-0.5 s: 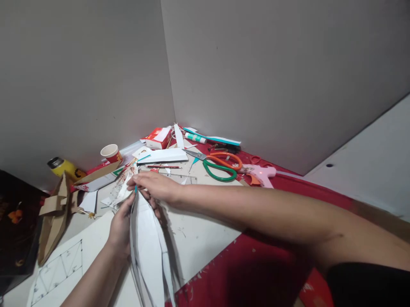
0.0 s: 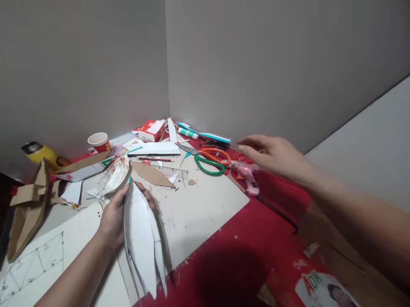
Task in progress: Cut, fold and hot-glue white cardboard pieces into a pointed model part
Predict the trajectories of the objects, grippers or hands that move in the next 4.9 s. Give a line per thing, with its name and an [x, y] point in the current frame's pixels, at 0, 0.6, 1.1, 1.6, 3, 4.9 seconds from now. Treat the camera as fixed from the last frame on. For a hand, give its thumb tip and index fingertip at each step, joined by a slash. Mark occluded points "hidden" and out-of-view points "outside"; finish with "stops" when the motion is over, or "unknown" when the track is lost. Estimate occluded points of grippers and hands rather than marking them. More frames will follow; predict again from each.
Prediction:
pink hot glue gun: [247, 177] [250, 168] [264, 164] hidden [177, 189] [172, 205]
left hand: [135, 188]/[143, 189] [138, 190]/[143, 188] [137, 190]/[144, 190] [133, 189]/[141, 191] [135, 190]/[143, 190] [138, 194]/[135, 191]
right hand: [238, 147]/[236, 148] [244, 170]/[252, 155] [259, 170]/[288, 146] unknown

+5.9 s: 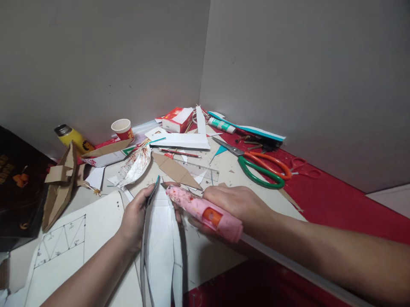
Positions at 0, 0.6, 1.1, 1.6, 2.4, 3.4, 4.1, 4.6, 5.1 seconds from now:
white pointed cardboard hull: [165, 242] [165, 242] [165, 245] [163, 244] [159, 249] [164, 260] [161, 249] [170, 242] [175, 242]
pink hot glue gun: [206, 214] [204, 209] [208, 207] [221, 194] hidden [213, 176] stops
right hand: [202, 220]/[210, 216] [200, 218]/[209, 216] [200, 214]/[208, 212] [200, 197]/[210, 197] [173, 190]/[168, 185] [175, 200]/[171, 196] [187, 155]/[191, 164] [167, 195]/[164, 195] [169, 189]/[165, 194]

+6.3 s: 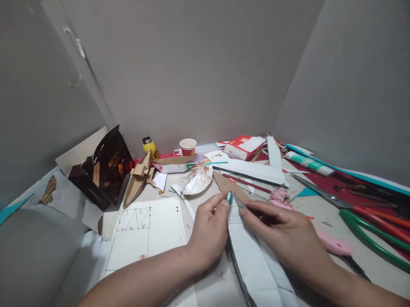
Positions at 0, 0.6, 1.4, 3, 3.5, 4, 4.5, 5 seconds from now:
white pointed cardboard hull: [256, 260] [254, 260] [266, 273] [238, 276] [251, 272] [258, 272] [254, 275] [255, 275]
left hand: [230, 199]/[243, 194] [234, 199]/[231, 184] [234, 199]/[228, 190] [225, 212]/[241, 220] [234, 204]/[237, 194] [231, 201]/[239, 191] [240, 206]/[233, 190] [238, 206]/[234, 192]
right hand: [243, 211]/[236, 209] [243, 207]/[231, 201] [248, 210]/[232, 203] [235, 229]/[225, 223] [243, 217]/[231, 217] [247, 213]/[234, 206] [243, 212]/[235, 212] [241, 215]/[239, 220]

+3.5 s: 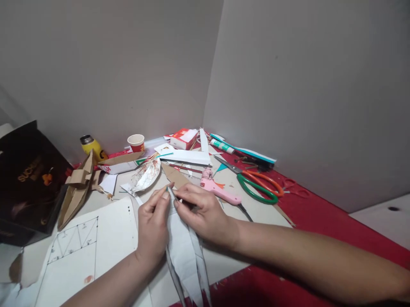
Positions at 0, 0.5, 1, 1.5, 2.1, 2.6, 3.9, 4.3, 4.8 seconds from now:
white pointed cardboard hull: [184, 247] [189, 245] [189, 247] [190, 248] [189, 245] [188, 245] [184, 245] [191, 259] [192, 262]
left hand: [170, 193]/[174, 183] [168, 191]/[175, 180] [177, 193]/[173, 180] [177, 193]/[174, 181] [176, 192]/[172, 177] [171, 187]/[174, 181] [175, 185]/[177, 182] [170, 186]/[172, 183] [184, 202]/[176, 186]
right hand: [177, 202]/[169, 205] [181, 197]/[172, 195] [179, 198]/[174, 199] [179, 200]/[178, 205] [182, 199]/[173, 187] [184, 200]/[173, 189] [177, 187]/[169, 188] [176, 186]/[182, 194] [185, 214]/[191, 218]

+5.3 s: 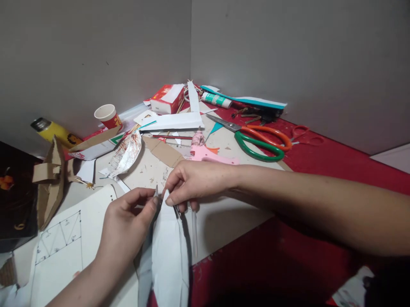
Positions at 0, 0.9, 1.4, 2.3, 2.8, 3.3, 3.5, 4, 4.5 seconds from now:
white pointed cardboard hull: [167, 253] [166, 257] [167, 255] [166, 257] [165, 261] stops
pink hot glue gun: [205, 153] [205, 153] [205, 153] [202, 155] [263, 120] [211, 206] [210, 209] [207, 210] [206, 213]
left hand: [161, 198]/[159, 197] [162, 206]/[161, 201] [162, 208]/[160, 197] [161, 209]/[162, 198] [161, 209]/[162, 198] [163, 208]/[161, 198] [162, 207]/[162, 205] [163, 207]/[159, 208] [163, 207]/[158, 206]
right hand: [167, 205]/[168, 208] [165, 206]/[155, 191] [164, 207]/[154, 187] [209, 165]/[210, 155] [254, 147]/[244, 145] [210, 221]/[206, 218] [208, 222]/[211, 220] [206, 221]/[218, 221] [210, 223]/[220, 223]

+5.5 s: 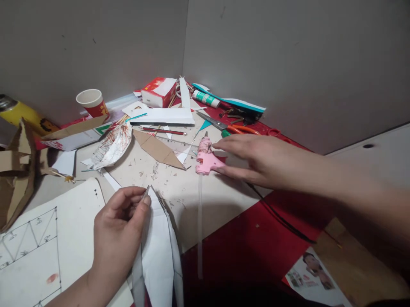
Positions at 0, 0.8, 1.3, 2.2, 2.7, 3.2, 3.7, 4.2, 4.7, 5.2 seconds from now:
white pointed cardboard hull: [158, 251] [160, 249] [162, 247] [162, 250] [163, 253] [160, 260] [152, 252] [144, 260] [140, 217] [141, 226]
left hand: [149, 197]/[144, 194] [145, 196]/[143, 191] [145, 195]/[143, 189] [149, 196]/[146, 192] [147, 197]/[145, 193] [147, 196]/[146, 193] [147, 190]/[139, 184] [146, 189]/[140, 175] [144, 197]/[142, 169] [144, 190]/[143, 182]
right hand: [216, 166]/[208, 157] [156, 197]/[170, 203] [156, 198]/[171, 203] [155, 200]/[159, 207] [154, 202]/[156, 207] [151, 213]/[156, 210] [155, 178]/[143, 173] [150, 193]/[149, 185] [158, 164]/[159, 158] [150, 191]/[148, 179]

